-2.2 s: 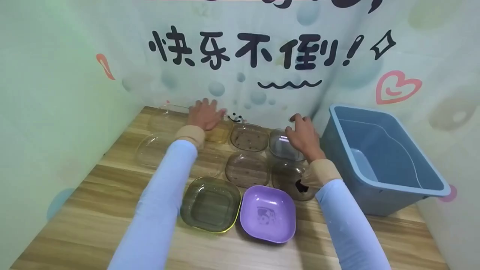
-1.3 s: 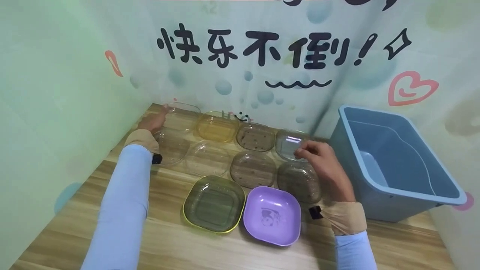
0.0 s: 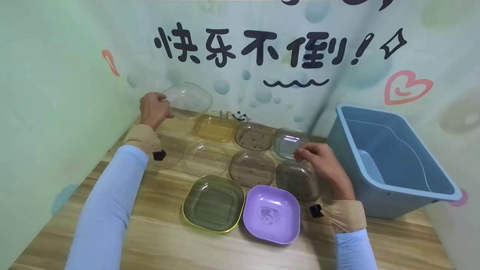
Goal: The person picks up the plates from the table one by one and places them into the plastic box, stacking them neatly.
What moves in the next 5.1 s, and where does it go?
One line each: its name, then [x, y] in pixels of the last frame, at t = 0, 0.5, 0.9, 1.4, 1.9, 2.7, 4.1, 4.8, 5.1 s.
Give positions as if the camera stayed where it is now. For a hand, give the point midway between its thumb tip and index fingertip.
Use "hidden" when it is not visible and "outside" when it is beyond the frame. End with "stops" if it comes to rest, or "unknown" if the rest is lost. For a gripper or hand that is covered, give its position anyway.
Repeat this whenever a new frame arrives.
clear plate with gold rim: [185, 101] [246, 126] [270, 155] [281, 163] [287, 157] [340, 147] hidden [372, 162] [369, 165]
left hand: [165, 93] [224, 109] [253, 133] [259, 141] [258, 126] [197, 111] [152, 135] stops
right hand: [296, 146] [297, 142] [295, 134] [297, 144] [308, 138] [362, 126] unknown

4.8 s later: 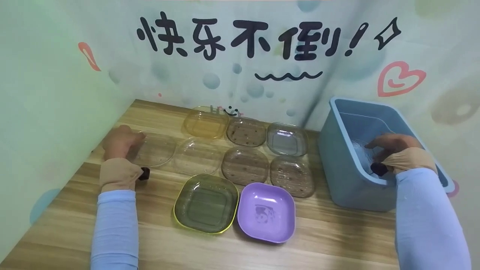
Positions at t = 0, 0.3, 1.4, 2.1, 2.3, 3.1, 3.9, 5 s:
clear textured plate: [153, 149] [153, 149] [152, 145] [176, 122] [206, 122] [267, 146] [274, 148] [290, 141]
left hand: [136, 134] [137, 134] [127, 130] [152, 102] [183, 103] [243, 129] [251, 132] [186, 136]

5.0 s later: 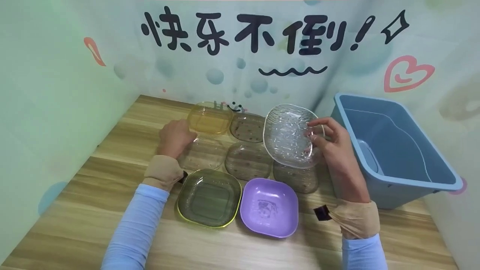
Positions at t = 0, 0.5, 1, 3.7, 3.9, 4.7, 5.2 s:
clear textured plate: [293, 136] [317, 131] [388, 100] hidden [367, 157] stops
clear textured plate: [203, 154] [203, 154] [203, 154] [203, 154] [203, 154] [202, 147] [204, 137]
left hand: [190, 131] [184, 136] [182, 137] [180, 137] [180, 135] [183, 126] [186, 119]
right hand: [310, 126] [336, 117] [406, 88] unknown

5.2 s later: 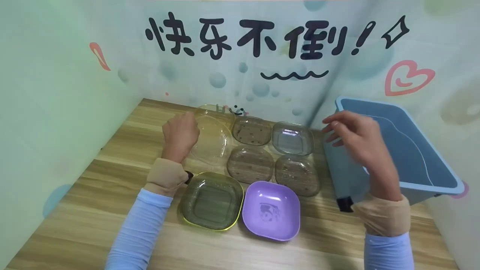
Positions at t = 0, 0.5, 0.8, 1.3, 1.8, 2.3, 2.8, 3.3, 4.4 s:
clear textured plate: [208, 140] [229, 135] [246, 141] [265, 153] [270, 154] [273, 150] [279, 145] [300, 134] [379, 114]
left hand: [189, 122] [209, 116] [225, 123] [242, 135] [248, 137] [250, 135] [251, 129] [228, 148] [209, 172]
right hand: [325, 117] [297, 135] [289, 134] [279, 143] [285, 150] [289, 145] [297, 139] [316, 132] [397, 109]

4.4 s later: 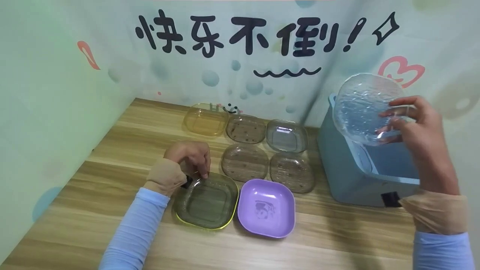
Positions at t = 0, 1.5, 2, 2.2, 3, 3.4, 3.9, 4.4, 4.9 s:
clear textured plate: [371, 110] hidden [363, 152] [361, 156] stops
dark green plate with gold rim: [206, 201] [206, 201] [206, 201] [206, 201] [208, 196] [205, 190] [212, 186] [222, 174] [244, 170]
left hand: [204, 171] [202, 169] [202, 170] [202, 172] [202, 168] [200, 161] [207, 154] [214, 147] [231, 143]

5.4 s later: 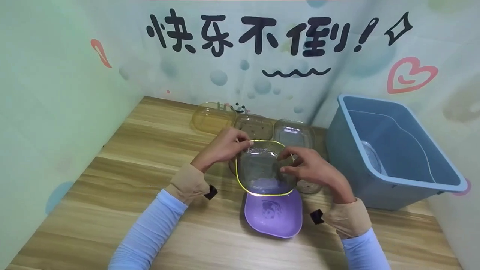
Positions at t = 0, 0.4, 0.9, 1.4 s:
dark green plate with gold rim: [266, 168] [267, 168] [269, 166] [276, 162]
left hand: [250, 140] [253, 138] [254, 137] [255, 131]
right hand: [280, 161] [279, 160] [282, 157] [290, 151]

